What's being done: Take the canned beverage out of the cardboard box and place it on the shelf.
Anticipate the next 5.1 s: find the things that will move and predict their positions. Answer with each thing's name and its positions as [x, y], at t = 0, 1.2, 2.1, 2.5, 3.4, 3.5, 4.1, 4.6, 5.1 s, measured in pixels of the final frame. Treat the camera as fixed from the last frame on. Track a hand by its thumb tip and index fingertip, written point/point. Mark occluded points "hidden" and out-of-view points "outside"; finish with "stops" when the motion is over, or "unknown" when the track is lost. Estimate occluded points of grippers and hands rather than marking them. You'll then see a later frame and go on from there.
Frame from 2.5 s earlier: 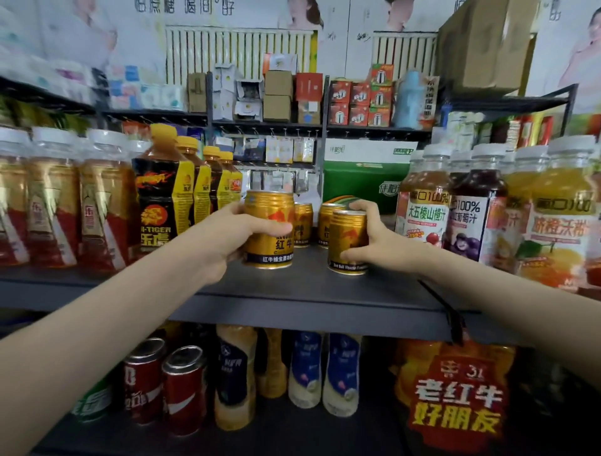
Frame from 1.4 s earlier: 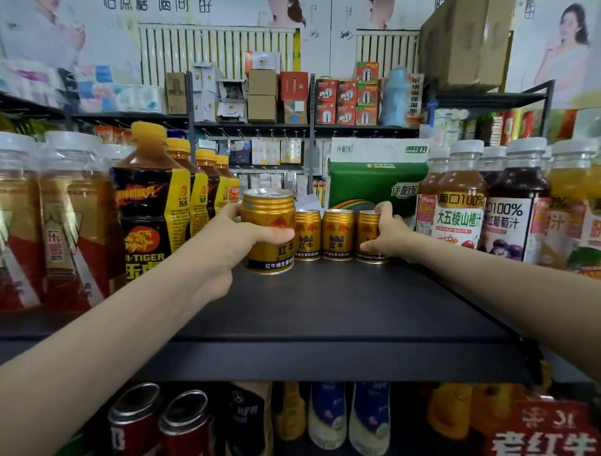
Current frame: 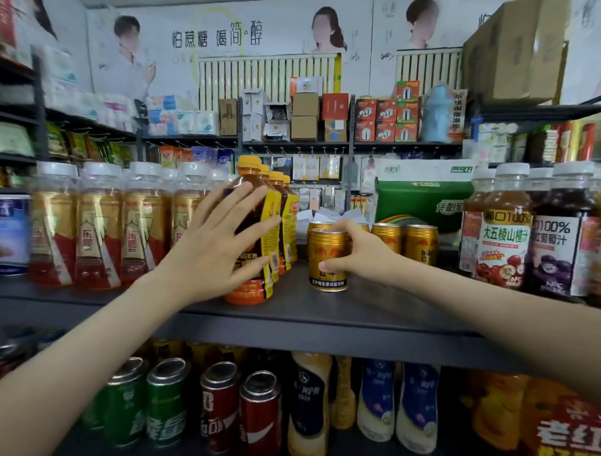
gold Red Bull can: [330, 260] [298, 251] hidden hidden hidden hidden hidden hidden hidden
left hand: [270, 252]/[274, 216] [262, 262]/[278, 224] outside unknown
right hand: [318, 264]/[325, 229] [305, 271]/[304, 220] outside unknown

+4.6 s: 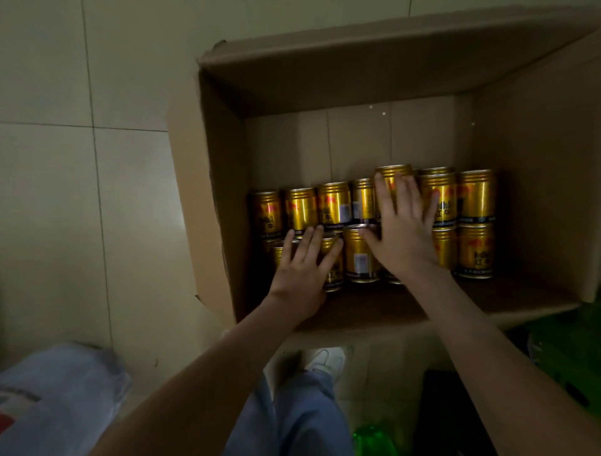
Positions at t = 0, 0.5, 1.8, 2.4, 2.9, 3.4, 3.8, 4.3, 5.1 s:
gold Red Bull can: [328, 260] [326, 222] hidden hidden hidden hidden hidden hidden hidden
left hand: [328, 284]/[338, 228] [326, 255]/[333, 186] unknown
right hand: [360, 223]/[382, 168] [374, 217]/[376, 156] unknown

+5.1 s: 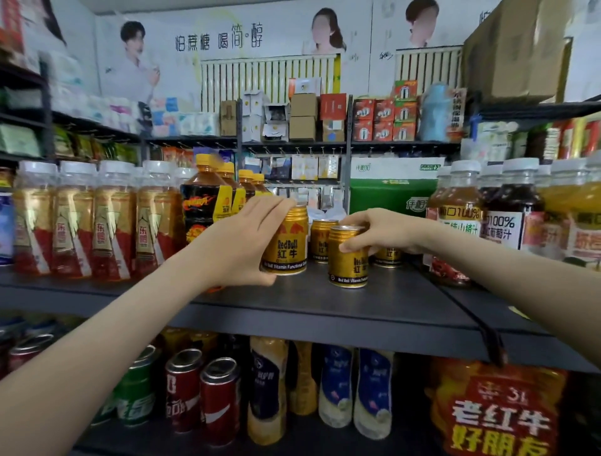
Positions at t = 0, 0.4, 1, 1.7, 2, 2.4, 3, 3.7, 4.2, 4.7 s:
gold Red Bull can: [285, 239] [284, 230] [289, 232] [374, 253] [363, 248] [359, 247] [355, 247] [347, 253] stops
gold Red Bull can: [348, 256] [337, 250] [319, 244] [325, 247] [324, 247] [323, 247] [322, 247] [312, 251] stops
left hand: [273, 280]/[290, 203] [278, 269]/[278, 198] [286, 264]/[286, 193] [329, 260]/[343, 211] [330, 251]/[344, 212] [327, 252]/[330, 223] [327, 245]/[336, 209] [193, 439]/[198, 394] unknown
right hand: [340, 248]/[333, 235] [319, 237]/[342, 237] [304, 192]/[313, 193] [361, 254]/[374, 226] [353, 264]/[361, 214] [349, 270]/[352, 214] [343, 262]/[350, 209] [210, 441]/[206, 401] outside unknown

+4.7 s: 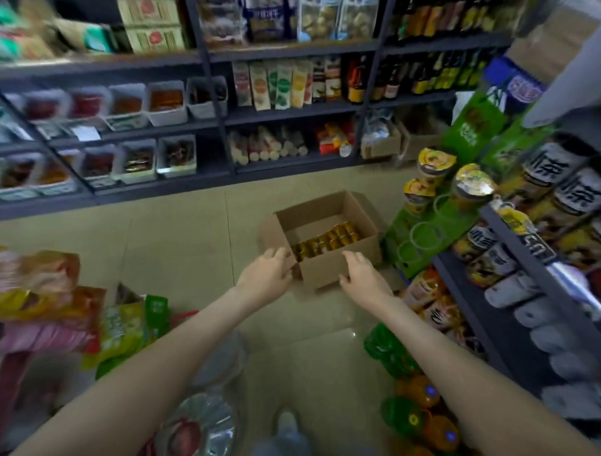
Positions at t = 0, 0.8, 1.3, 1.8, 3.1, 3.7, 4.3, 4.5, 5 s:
gold Red Bull can: hidden [306, 212] [303, 260] [301, 260] [455, 148] hidden hidden hidden hidden
gold Red Bull can: hidden [322, 209] [322, 244] [319, 246] [495, 132] hidden hidden hidden hidden
left hand: [290, 267]/[288, 251] [302, 219]/[297, 216] [307, 259]/[298, 258] [309, 264]/[303, 251] [461, 141]/[474, 147] unknown
right hand: [341, 271]/[343, 246] [344, 218]/[344, 207] [320, 255]/[320, 242] [320, 256]/[316, 242] [466, 161]/[545, 133] unknown

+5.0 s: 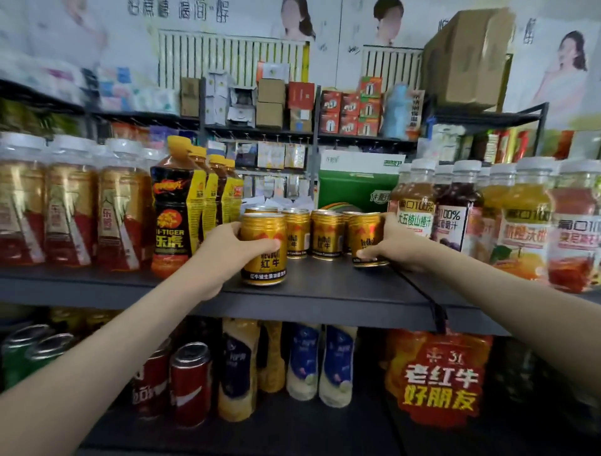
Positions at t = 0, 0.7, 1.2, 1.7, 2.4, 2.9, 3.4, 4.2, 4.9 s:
gold Red Bull can: [264, 248] [268, 243] [262, 247] [258, 246] [248, 235] [218, 248] hidden hidden hidden
gold Red Bull can: [368, 240] [356, 236] [349, 238] [349, 238] [349, 238] [349, 238] hidden hidden hidden
left hand: [283, 242]/[273, 230] [290, 267]/[286, 197] [280, 265]/[278, 200] [188, 243]/[196, 196] [188, 255]/[205, 214] [137, 314]/[150, 283] outside unknown
right hand: [356, 256]/[375, 221] [351, 257]/[351, 206] [331, 238]/[334, 191] [244, 252]/[263, 216] [240, 257]/[237, 205] [211, 272]/[213, 233] outside outside outside

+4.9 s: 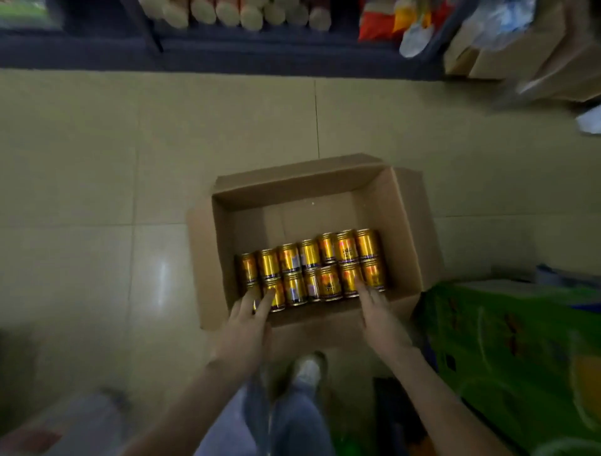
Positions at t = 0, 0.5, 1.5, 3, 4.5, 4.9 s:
gold Red Bull can: [274, 294] [274, 287] [288, 269] hidden hidden hidden
left hand: [269, 321]/[272, 281] [283, 302]/[285, 274] [296, 271]/[281, 265] unknown
right hand: [367, 313]/[356, 272] [337, 292]/[312, 272] [333, 250]/[359, 234] unknown

